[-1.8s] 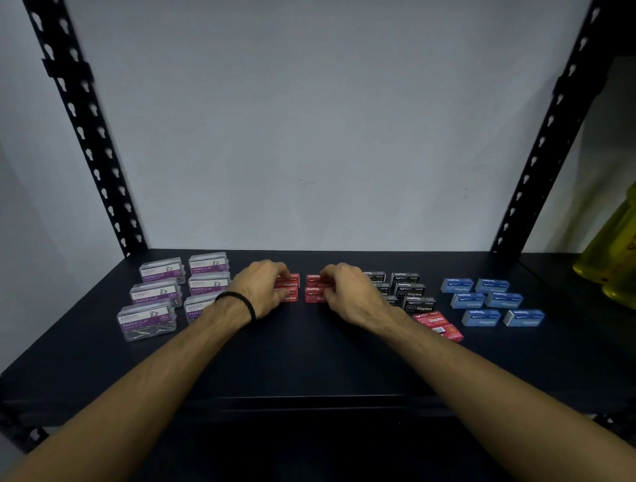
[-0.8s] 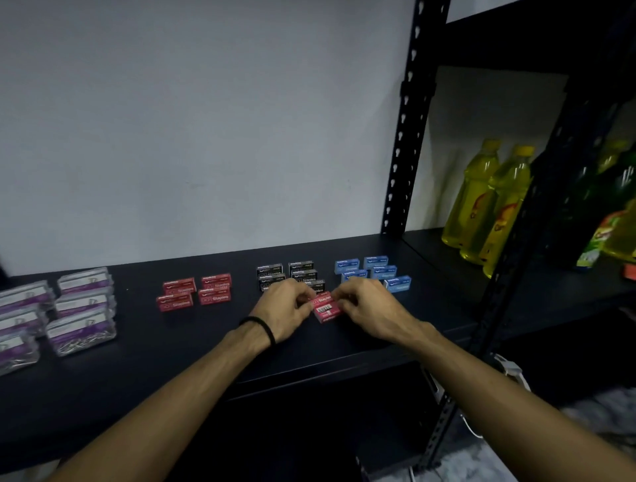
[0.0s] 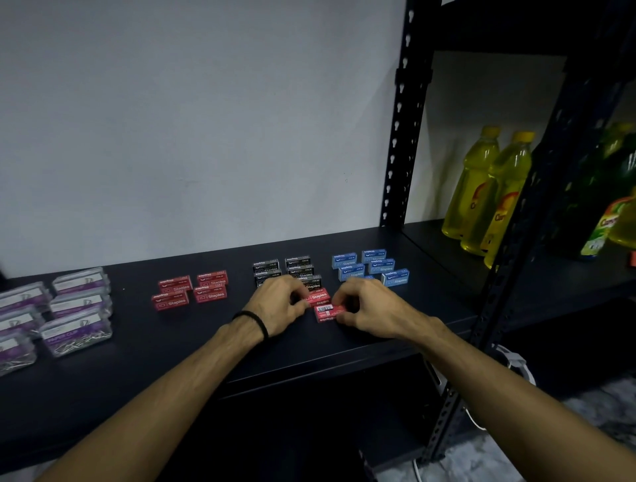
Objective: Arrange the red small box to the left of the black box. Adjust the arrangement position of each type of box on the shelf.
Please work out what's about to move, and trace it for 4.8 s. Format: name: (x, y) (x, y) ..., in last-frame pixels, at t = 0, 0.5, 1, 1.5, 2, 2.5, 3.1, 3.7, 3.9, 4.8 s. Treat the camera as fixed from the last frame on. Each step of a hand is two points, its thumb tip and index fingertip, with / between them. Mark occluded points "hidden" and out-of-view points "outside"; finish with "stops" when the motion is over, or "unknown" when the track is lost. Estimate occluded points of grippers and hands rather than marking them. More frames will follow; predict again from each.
red staple box: (318, 298) (295, 301) (293, 304) (258, 306) (197, 312) (179, 319) (170, 317) (173, 313) (173, 314) hidden
red staple box: (329, 312) (328, 303) (329, 302) (307, 296) (257, 304) (250, 306) (217, 303) (208, 306) (206, 306) (214, 304)
left hand: (308, 300)/(309, 291) (285, 309)/(293, 290) (290, 307)/(293, 292) (257, 308)/(260, 299) (195, 314)/(199, 304) (177, 319)/(180, 310) (164, 314)/(169, 303) (165, 310)/(172, 299) (168, 308)/(169, 292) (6, 338)/(1, 321)
right hand: (334, 315)/(333, 302) (337, 296)/(331, 302) (331, 300)/(328, 294) (307, 296)/(309, 293) (254, 312)/(255, 308) (251, 319)/(251, 313) (221, 303)/(220, 302) (214, 302)/(207, 300) (213, 299)/(209, 295) (69, 323)/(67, 295)

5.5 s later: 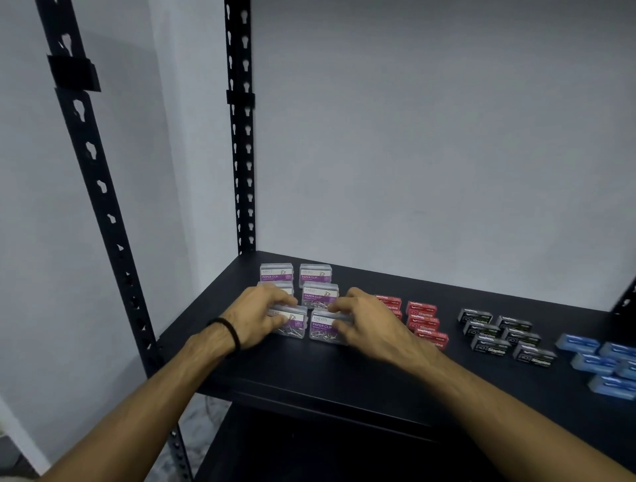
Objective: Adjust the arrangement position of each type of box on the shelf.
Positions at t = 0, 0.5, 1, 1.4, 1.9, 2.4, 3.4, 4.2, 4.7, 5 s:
clear paper clip box with purple label: (278, 287) (278, 291) (277, 295) (287, 294) (294, 303) stops
clear paper clip box with purple label: (320, 294) (320, 294) (318, 296) (318, 297) (327, 307) (333, 307) stops
clear paper clip box with purple label: (276, 272) (276, 272) (276, 272) (276, 272) (276, 272) (276, 272) (279, 275) (289, 281) (301, 293) (303, 292)
clear paper clip box with purple label: (315, 273) (315, 273) (315, 273) (315, 273) (315, 273) (315, 273) (315, 275) (317, 283) (329, 295) (329, 294)
left hand: (287, 316)/(296, 299) (294, 309)/(297, 290) (281, 281)/(284, 275) (289, 280)/(298, 278) (297, 291)/(307, 290) (300, 320)/(304, 289) (280, 262)/(279, 246) (288, 270)/(297, 266) (304, 284)/(313, 285) (309, 286)/(311, 271)
right hand: (331, 316)/(327, 303) (328, 314)/(327, 295) (322, 279)/(319, 271) (327, 283)/(316, 279) (336, 295)/(325, 292) (322, 323)/(325, 287) (324, 270)/(326, 256) (322, 270)/(315, 269) (336, 289)/(327, 290) (324, 290)/(327, 277)

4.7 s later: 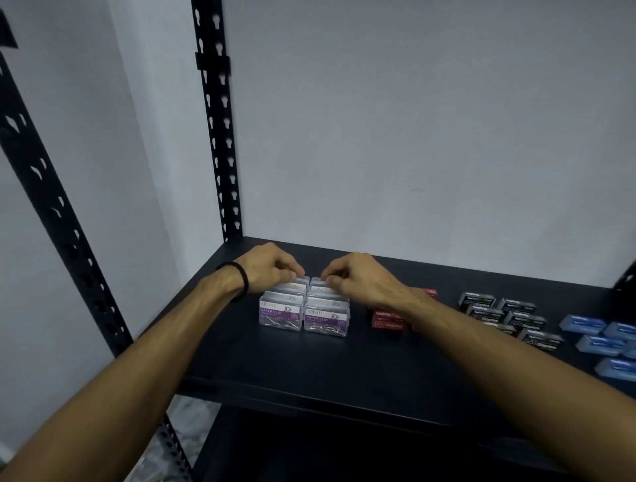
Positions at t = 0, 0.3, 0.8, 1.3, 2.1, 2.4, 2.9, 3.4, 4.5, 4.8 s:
red staple box: (388, 322) (388, 322) (388, 322) (388, 322) (388, 322) (390, 319) (393, 332) stops
red staple box: hidden hidden hidden hidden (427, 327) (426, 327) (425, 339) stops
clear paper clip box with purple label: (326, 319) (326, 319) (324, 318) (326, 318) (341, 322) stops
left hand: (295, 273)/(304, 274) (300, 276)/(302, 259) (282, 318)/(299, 269) (289, 312)/(297, 246) (396, 314)/(400, 302) (395, 321)/(400, 309) (401, 335)/(404, 326) (402, 335)/(406, 325) (397, 306)/(400, 302) (400, 306)/(402, 302)
right hand: (330, 277)/(320, 279) (317, 280)/(320, 265) (317, 325)/(315, 274) (318, 312)/(324, 259) (440, 325)/(439, 326) (437, 325)/(429, 325) (436, 335)/(428, 335) (434, 336)/(424, 338) (426, 304)/(414, 304) (426, 305)/(412, 304)

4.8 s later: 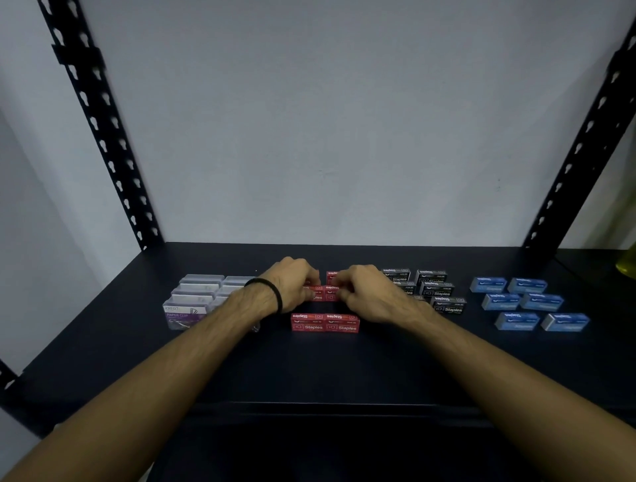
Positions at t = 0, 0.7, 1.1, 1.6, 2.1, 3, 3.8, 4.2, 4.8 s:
red staple box: (316, 293) (315, 310) stops
red staple box: (334, 293) (337, 310) stops
red staple box: (307, 277) (307, 277) (307, 277) (307, 277) (307, 277) (314, 281) (313, 306) stops
red staple box: (333, 277) (333, 277) (333, 277) (333, 277) (333, 277) (331, 280) (335, 306) stops
left hand: (316, 292)/(320, 288) (316, 302)/(321, 302) (323, 313)/(319, 309) (314, 327)/(318, 308) (310, 271)/(310, 256) (316, 276)/(319, 272) (319, 300)/(322, 300) (327, 313)/(321, 303) (314, 327)/(318, 299)
right hand: (341, 287)/(330, 289) (337, 296)/(332, 305) (327, 313)/(334, 315) (333, 328)/(333, 314) (341, 274)/(339, 257) (336, 274)/(332, 275) (339, 293)/(332, 302) (325, 312)/(333, 308) (334, 328)/(329, 303)

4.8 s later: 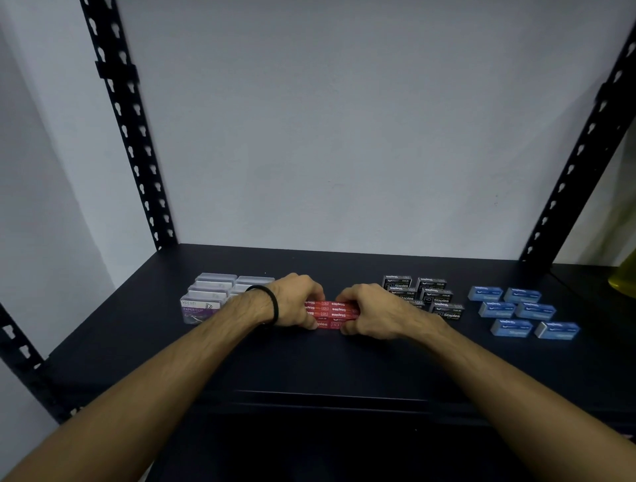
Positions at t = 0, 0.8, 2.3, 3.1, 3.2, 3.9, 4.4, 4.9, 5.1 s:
black staple box: hidden hidden (406, 313) (400, 325) (400, 325) (395, 325) stops
black staple box: (447, 311) hidden (427, 315) (422, 327) (422, 327) (428, 328) stops
black staple box: (436, 295) (436, 295) (436, 295) (436, 295) (436, 295) (436, 295) (429, 295) (420, 298) (419, 299)
left hand: (320, 326)/(324, 301) (353, 302)/(340, 264) (408, 308)/(406, 310) (403, 320)/(403, 318) (403, 320)/(403, 318) (409, 293)/(402, 290) (404, 290)/(403, 289) (401, 293)/(399, 294) (403, 290)/(403, 295)
right hand: (338, 328)/(335, 305) (350, 302)/(358, 279) (440, 311)/(425, 314) (435, 321)/(418, 320) (436, 321)/(419, 321) (438, 298)/(431, 296) (443, 290)/(430, 288) (430, 294)/(419, 296) (429, 289)/(416, 295)

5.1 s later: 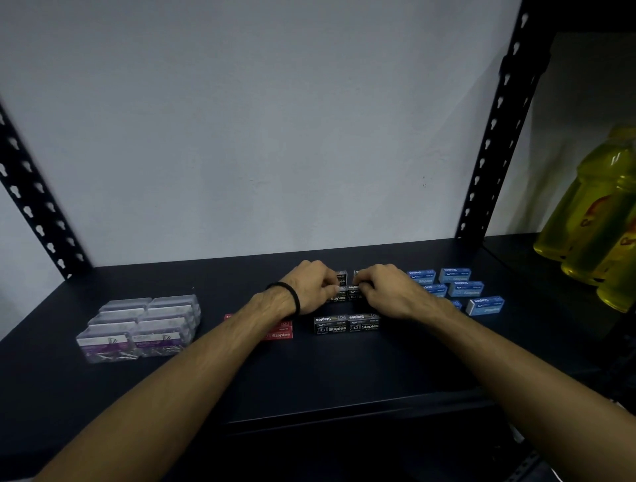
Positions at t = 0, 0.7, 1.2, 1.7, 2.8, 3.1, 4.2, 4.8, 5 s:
black staple box: (338, 294) (335, 309) stops
black staple box: (355, 293) (355, 308) stops
black staple box: (340, 277) (340, 277) (340, 277) (340, 277) (340, 277) (337, 278) (333, 307) stops
black staple box: (357, 275) (357, 275) (357, 275) (357, 275) (357, 275) (363, 275) (353, 306) (355, 309) (358, 309)
left hand: (337, 286)/(338, 291) (334, 298)/(335, 303) (334, 306)/(335, 311) (340, 327)/(338, 313) (336, 274)/(332, 260) (336, 279)/(336, 277) (331, 299)/(333, 304) (339, 302)/(335, 306) (342, 327)/(337, 307)
right hand: (362, 282)/(351, 290) (360, 291)/(350, 302) (358, 298)/(350, 310) (361, 328)/(355, 317) (374, 277)/(363, 254) (375, 273)/(368, 276) (357, 293)/(347, 305) (352, 319)/(347, 309) (357, 329)/(349, 309)

